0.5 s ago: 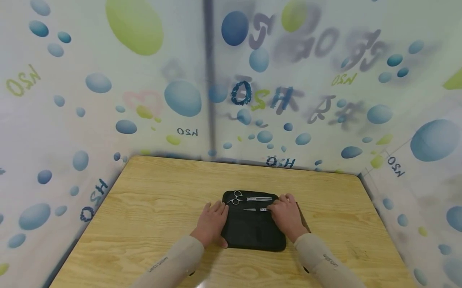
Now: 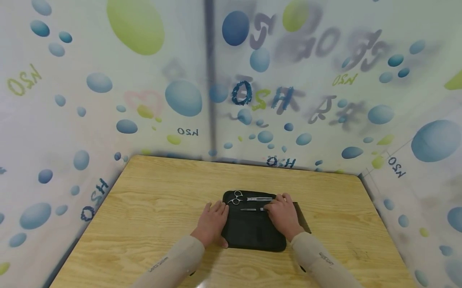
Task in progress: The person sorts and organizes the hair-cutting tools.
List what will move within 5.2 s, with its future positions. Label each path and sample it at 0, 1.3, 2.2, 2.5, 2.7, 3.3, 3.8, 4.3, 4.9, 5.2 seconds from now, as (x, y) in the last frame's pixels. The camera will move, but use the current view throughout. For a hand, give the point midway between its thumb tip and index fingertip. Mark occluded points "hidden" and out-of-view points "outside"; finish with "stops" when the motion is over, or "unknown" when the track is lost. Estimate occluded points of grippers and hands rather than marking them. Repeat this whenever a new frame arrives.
silver straight-blade scissors: (261, 209) (259, 209) (253, 210) stops
right hand: (263, 209) (265, 211) (262, 211) (262, 211) (261, 211) (259, 212) (258, 211) (259, 212) (286, 206) (302, 214)

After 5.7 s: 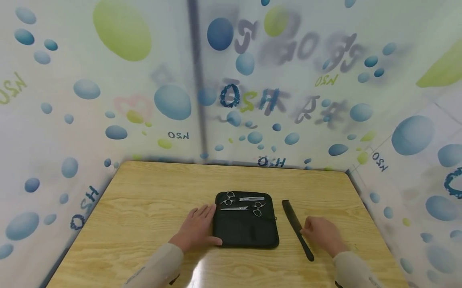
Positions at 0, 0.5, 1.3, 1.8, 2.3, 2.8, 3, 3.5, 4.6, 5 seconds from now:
black handled comb: (297, 229) (297, 229) (298, 224) (298, 222) (298, 214) (291, 210) (284, 209) (265, 212) (245, 223) (243, 224)
right hand: (300, 233) (297, 238) (301, 234) (301, 232) (301, 225) (293, 219) (287, 218) (269, 218) (247, 229) (246, 230)

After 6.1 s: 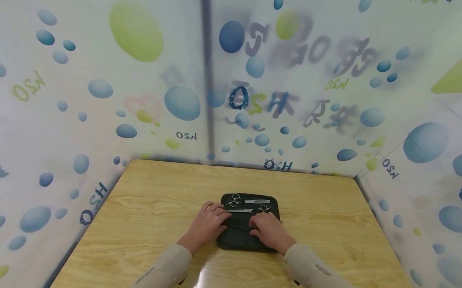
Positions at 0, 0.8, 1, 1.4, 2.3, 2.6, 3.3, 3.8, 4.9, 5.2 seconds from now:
black handled comb: (241, 226) (241, 228) (241, 228) (240, 229) (228, 232) (229, 232) (230, 234) (232, 234) (243, 234) (243, 233)
left hand: (225, 221) (228, 224) (228, 223) (227, 222) (215, 223) (216, 224) (219, 228) (222, 230) (232, 231) (223, 229)
right hand: (247, 231) (246, 232) (245, 231) (246, 229) (273, 226) (272, 229) unknown

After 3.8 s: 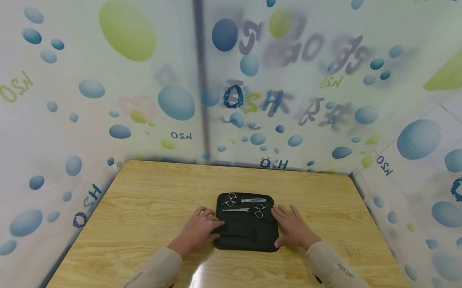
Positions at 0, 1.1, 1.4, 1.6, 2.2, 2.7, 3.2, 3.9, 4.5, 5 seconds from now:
black handled comb: (229, 234) (240, 233) (242, 232) (243, 232) (247, 232) (247, 232) (246, 233) (243, 228) stops
left hand: (218, 229) (228, 231) (219, 229) (221, 231) (224, 232) (222, 232) (221, 232) (210, 215) (213, 203) (216, 200)

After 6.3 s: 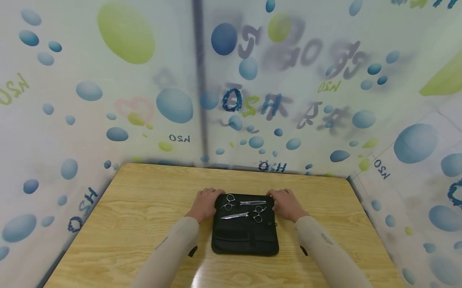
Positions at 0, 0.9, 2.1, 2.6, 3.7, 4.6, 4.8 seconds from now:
black zippered tool case: (245, 225) (244, 222) (240, 215) stops
left hand: (216, 200) (215, 195) (212, 199) (212, 212) (218, 220) (223, 217) (223, 216)
right hand: (266, 203) (267, 198) (264, 202) (264, 213) (264, 225) (267, 208) (267, 208)

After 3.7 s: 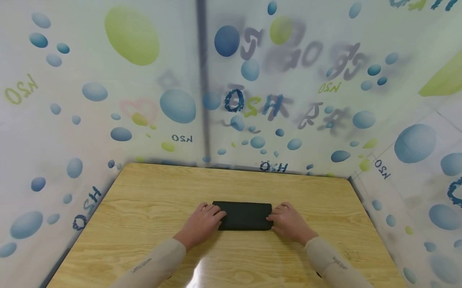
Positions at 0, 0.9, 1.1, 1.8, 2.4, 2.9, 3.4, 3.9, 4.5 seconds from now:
right hand: (265, 224) (268, 207) (269, 207) (270, 208) (275, 213) (277, 217) (278, 223) (277, 226) (276, 230)

